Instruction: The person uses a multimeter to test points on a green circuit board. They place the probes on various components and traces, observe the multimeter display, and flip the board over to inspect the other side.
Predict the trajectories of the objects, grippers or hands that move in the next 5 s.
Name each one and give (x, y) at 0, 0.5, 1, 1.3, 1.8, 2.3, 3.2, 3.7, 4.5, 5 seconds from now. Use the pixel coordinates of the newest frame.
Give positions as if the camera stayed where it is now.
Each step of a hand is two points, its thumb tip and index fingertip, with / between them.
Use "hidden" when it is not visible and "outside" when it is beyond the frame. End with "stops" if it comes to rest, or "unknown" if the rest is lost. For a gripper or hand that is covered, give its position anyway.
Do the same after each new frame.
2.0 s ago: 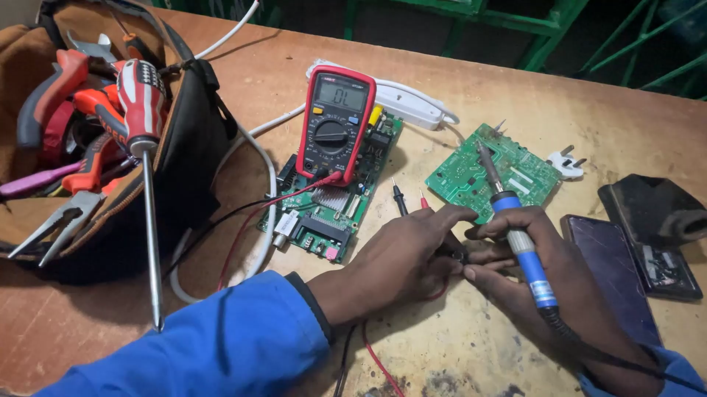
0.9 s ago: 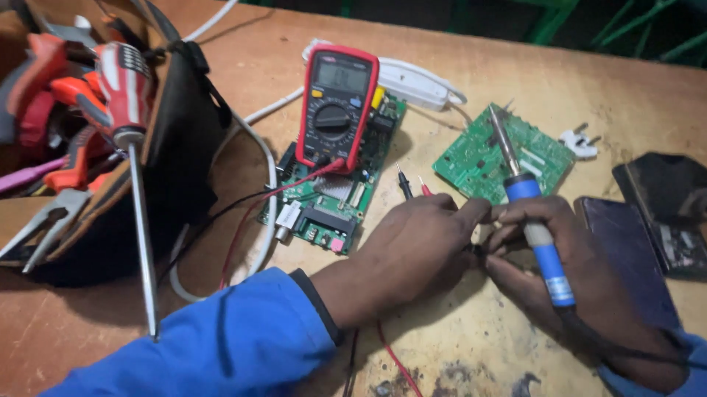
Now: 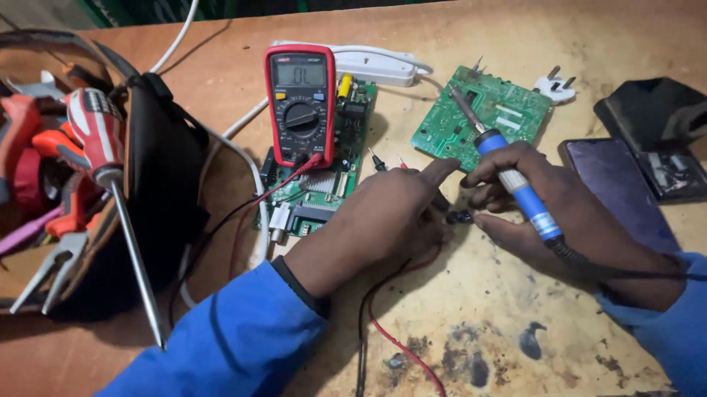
blue soldering iron: (511, 180) (533, 165) (700, 185) outside outside outside outside stops
square green circuit board: (483, 120) (483, 120) (483, 120) (483, 120) (483, 120) (483, 120) (483, 120) (480, 134) (428, 164) (428, 164)
black multimeter probe: (380, 164) (380, 164) (380, 164) (380, 164) (380, 164) (380, 164) (369, 239) (367, 225) (362, 198) (381, 174)
red multimeter probe: (404, 167) (404, 167) (404, 167) (404, 167) (404, 167) (404, 167) (404, 167) (404, 167) (407, 235) (425, 188)
left hand: (432, 234)/(455, 164) (468, 225)/(476, 188) (465, 226)/(474, 229) (568, 209)/(568, 213) (664, 173)/(673, 170) (612, 185)/(592, 182) (367, 199)/(365, 187) (391, 218)/(388, 195) (382, 152)/(388, 149) (383, 143)/(398, 137)
right hand: (472, 213)/(473, 182) (515, 163)/(498, 140) outside/(679, 151) outside outside outside (566, 185)/(565, 172) (463, 139)/(508, 90) (409, 252)/(400, 233) (451, 228)/(431, 236)

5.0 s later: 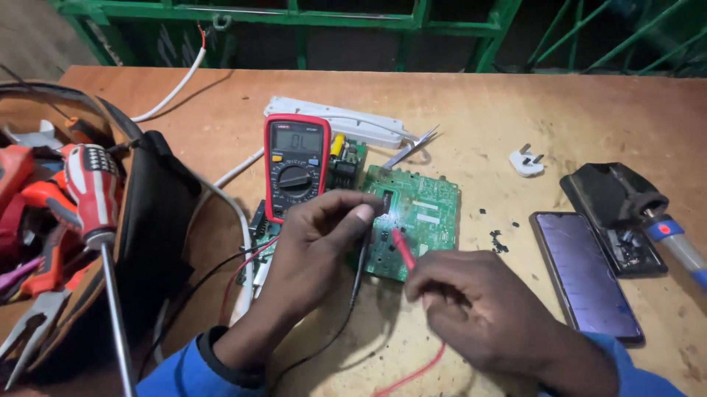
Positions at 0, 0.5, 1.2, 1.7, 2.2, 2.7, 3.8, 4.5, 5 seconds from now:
black multimeter probe: (366, 240) (379, 236) (366, 255) (372, 236) (365, 243) (368, 254) (365, 254) stops
red multimeter probe: (407, 256) (417, 246) (436, 254) (436, 247) (462, 227) (454, 254) (454, 248) stops
left hand: (369, 211)/(383, 205) (379, 246)/(383, 188) (396, 246)/(397, 239) (403, 231)/(400, 227) (397, 235)/(397, 235) (398, 241)/(399, 247) (390, 250)/(391, 247) (387, 256)/(385, 251) (381, 262)/(378, 254)
right hand: (430, 299)/(412, 305) (400, 291)/(415, 285) (427, 259)/(419, 235) (426, 246)/(417, 236) (460, 226)/(440, 216) (430, 251)/(418, 245) (423, 254)/(418, 241) (425, 254)/(420, 242) (428, 251)/(424, 232)

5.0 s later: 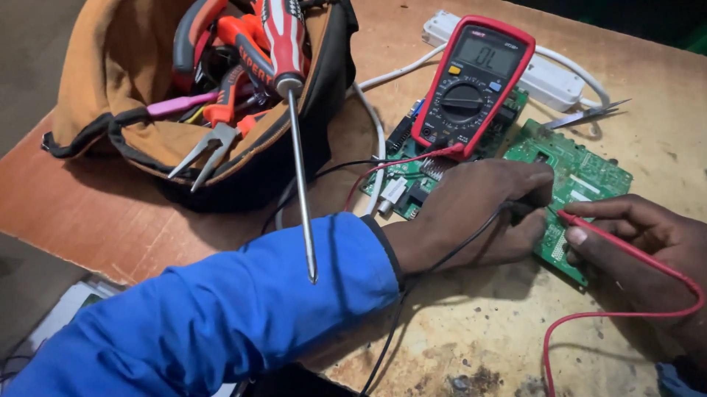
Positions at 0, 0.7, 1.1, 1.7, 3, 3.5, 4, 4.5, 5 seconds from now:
black multimeter probe: (521, 207) (521, 209) (520, 208) (519, 210) (514, 207) (516, 208) (508, 201) (507, 206) (506, 216)
left hand: (537, 219)/(533, 211) (538, 223)/(535, 204) (540, 218)/(535, 205) (543, 221)/(539, 209) (537, 219)/(538, 215) (540, 220)/(538, 215) (539, 211)/(536, 210) (540, 216)/(535, 216) (551, 213)/(533, 223)
right hand: (567, 232)/(566, 212) (577, 228)/(575, 206) (576, 226)/(579, 202) (560, 238)/(556, 223) stops

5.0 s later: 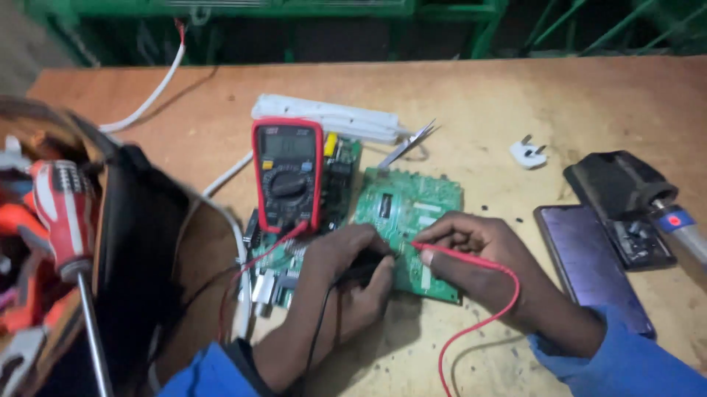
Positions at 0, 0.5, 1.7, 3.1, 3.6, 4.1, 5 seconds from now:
black multimeter probe: (358, 272) (377, 274) (373, 287) (375, 275) (346, 258) (346, 240) (353, 243)
red multimeter probe: (455, 255) (480, 247) (471, 237) (478, 215) (471, 199) (458, 200) (455, 203)
left hand: (390, 256)/(382, 268) (404, 266)/(399, 272) (404, 284)/(396, 290) (411, 279)/(399, 282) (377, 244)/(374, 235) (366, 238)/(374, 221) (364, 236)/(368, 211)
right hand: (420, 253)/(413, 248) (435, 247)/(423, 250) (423, 244)/(421, 251) (428, 228)/(425, 229) (444, 205)/(436, 195) (437, 208)/(432, 186) (436, 217)/(432, 191)

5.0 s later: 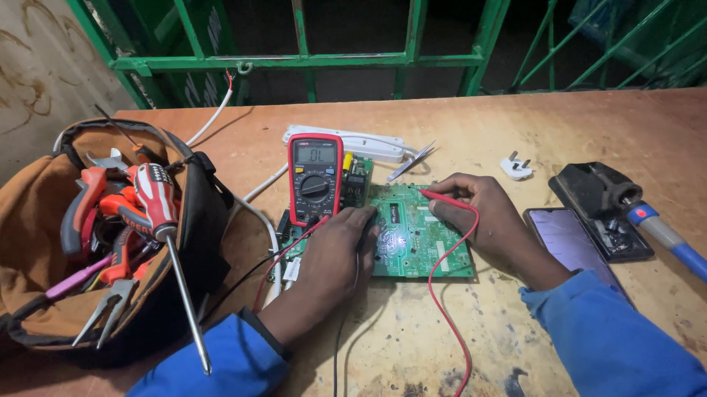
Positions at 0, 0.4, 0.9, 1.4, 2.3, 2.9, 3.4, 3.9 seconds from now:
red multimeter probe: (447, 200) (447, 199) (447, 200) (435, 209) (442, 222) (440, 225) (437, 232) (434, 243)
left hand: (373, 228)/(376, 211) (372, 228)/(377, 210) (372, 227)/(375, 209) (380, 234)/(386, 212) (378, 237)/(389, 229) (379, 239)/(389, 234) (381, 246)/(387, 240) (383, 249)/(384, 240)
right hand: (432, 210)/(429, 192) (430, 209)/(429, 190) (429, 208)/(428, 189) (418, 217)/(411, 203) (416, 224)/(416, 217) (416, 233)/(415, 224) (414, 238)/(412, 224) (407, 246)/(409, 229)

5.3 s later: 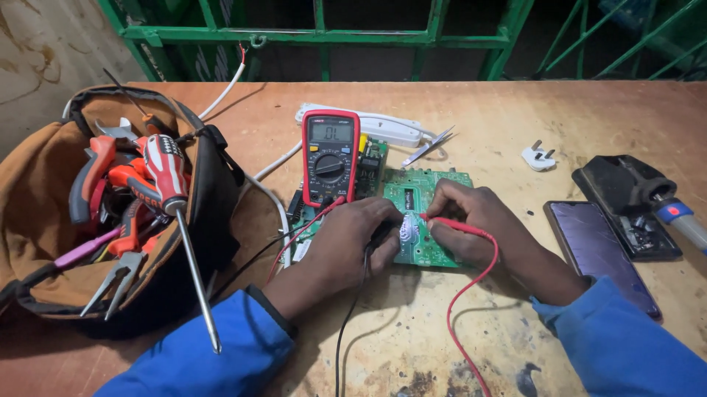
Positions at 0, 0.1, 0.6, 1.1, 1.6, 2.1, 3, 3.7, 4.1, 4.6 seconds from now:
right hand: (430, 225)/(429, 217) (432, 226)/(429, 218) (430, 226)/(428, 218) (430, 228)/(431, 216) (426, 228)/(427, 218) (426, 224)/(428, 221) (423, 229)/(433, 229) (420, 229)/(433, 231) (422, 229)/(434, 232) (424, 229)/(428, 225)

